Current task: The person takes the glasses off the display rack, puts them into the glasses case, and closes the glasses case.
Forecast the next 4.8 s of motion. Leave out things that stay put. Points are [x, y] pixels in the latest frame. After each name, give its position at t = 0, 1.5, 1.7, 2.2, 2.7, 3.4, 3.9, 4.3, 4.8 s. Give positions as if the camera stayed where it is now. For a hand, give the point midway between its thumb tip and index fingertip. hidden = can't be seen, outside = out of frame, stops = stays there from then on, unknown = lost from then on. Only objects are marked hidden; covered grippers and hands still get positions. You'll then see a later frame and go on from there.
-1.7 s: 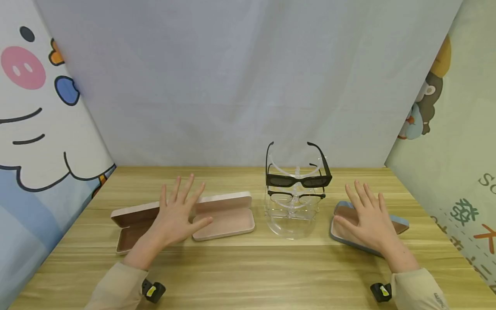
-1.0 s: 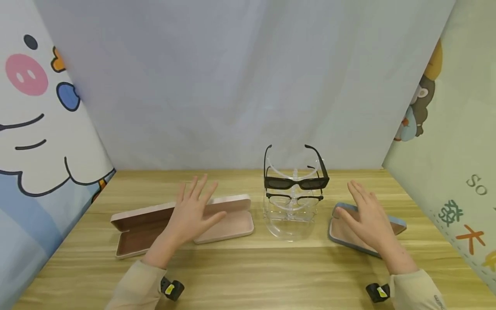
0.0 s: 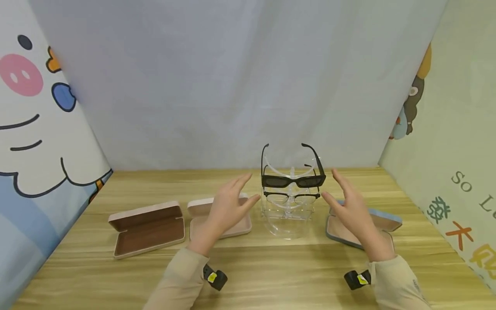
black sunglasses: [293, 181] [297, 179] [300, 180] [307, 181] [314, 185] [323, 190] [330, 195] [335, 197] [341, 198]
left hand: [252, 182] [263, 169] [264, 169] [268, 171] [275, 175] [288, 184] [295, 186] [298, 185] [303, 186]
right hand: [320, 178] [321, 171] [323, 173] [330, 174] [337, 176] [346, 181] [354, 188] [357, 194] [360, 196]

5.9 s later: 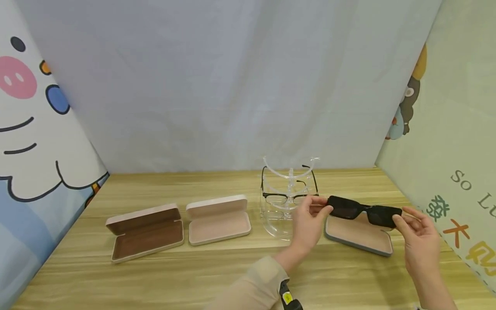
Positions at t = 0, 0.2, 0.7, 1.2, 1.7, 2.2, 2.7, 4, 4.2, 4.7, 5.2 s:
black sunglasses: [364, 210] [367, 214] [366, 220] [364, 225] [362, 230] [358, 232] [359, 232] [361, 234] [361, 234] hidden hidden
left hand: [323, 201] [326, 206] [327, 210] [327, 216] [326, 221] [326, 224] [327, 216] [328, 209] [326, 209] [326, 218] [325, 220]
right hand: [385, 209] [386, 214] [385, 219] [380, 226] [381, 232] [377, 234] [384, 221] [379, 224] [380, 225] [377, 235] [377, 236]

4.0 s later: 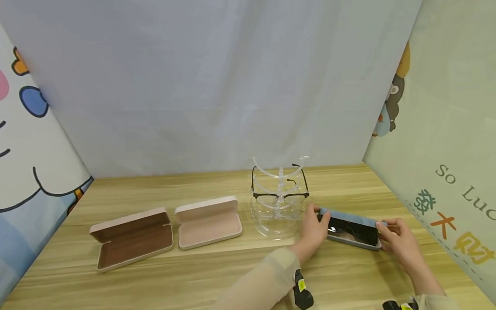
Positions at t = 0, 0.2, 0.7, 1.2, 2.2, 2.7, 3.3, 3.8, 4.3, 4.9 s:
left hand: [318, 207] [316, 207] [316, 216] [316, 218] [287, 224] [254, 204] [253, 190] stops
right hand: [367, 220] [368, 221] [365, 231] [366, 232] [333, 207] [307, 196] [297, 192] [296, 191] [299, 189] [304, 191]

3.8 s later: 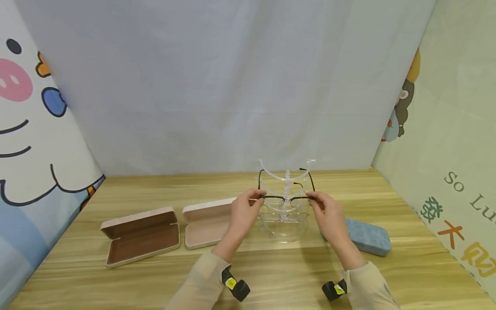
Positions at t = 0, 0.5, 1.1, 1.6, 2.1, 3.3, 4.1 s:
black half-rim glasses: [287, 201] [287, 198] [289, 200] [291, 209] [289, 211] [272, 210] [252, 214]
left hand: [261, 193] [260, 191] [259, 192] [257, 200] [252, 201] [238, 204] [223, 209]
right hand: [302, 194] [305, 193] [309, 194] [315, 202] [317, 206] [296, 202] [275, 205]

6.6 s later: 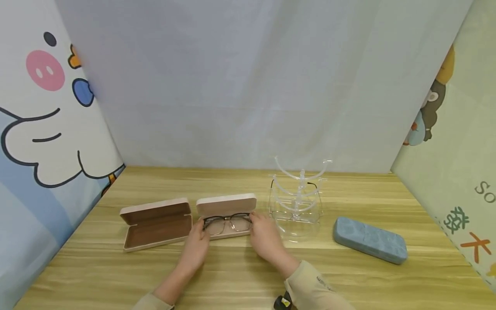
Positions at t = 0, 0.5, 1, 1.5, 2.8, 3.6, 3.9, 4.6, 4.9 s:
left hand: [206, 220] [202, 217] [203, 206] [205, 210] [203, 214] [210, 223] [224, 220] [264, 213] [269, 208]
right hand: [250, 217] [250, 214] [250, 202] [247, 202] [249, 208] [250, 217] [260, 210] [310, 207] [314, 209]

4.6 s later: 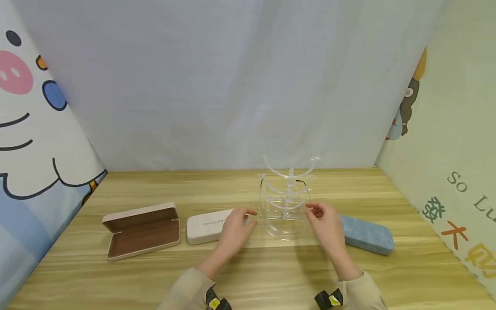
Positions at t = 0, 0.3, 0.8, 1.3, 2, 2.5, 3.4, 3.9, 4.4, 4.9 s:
thin metal-frame glasses: [285, 210] [286, 210] [287, 212] [286, 209] [284, 205] [282, 201] [270, 199] [265, 199] [250, 199] [224, 206]
left hand: [254, 214] [258, 208] [259, 209] [258, 203] [251, 199] [246, 192] [236, 189] [232, 191] [219, 192] [197, 202]
right hand: [298, 206] [302, 207] [301, 208] [305, 205] [307, 200] [310, 199] [298, 194] [292, 194] [275, 195] [248, 199]

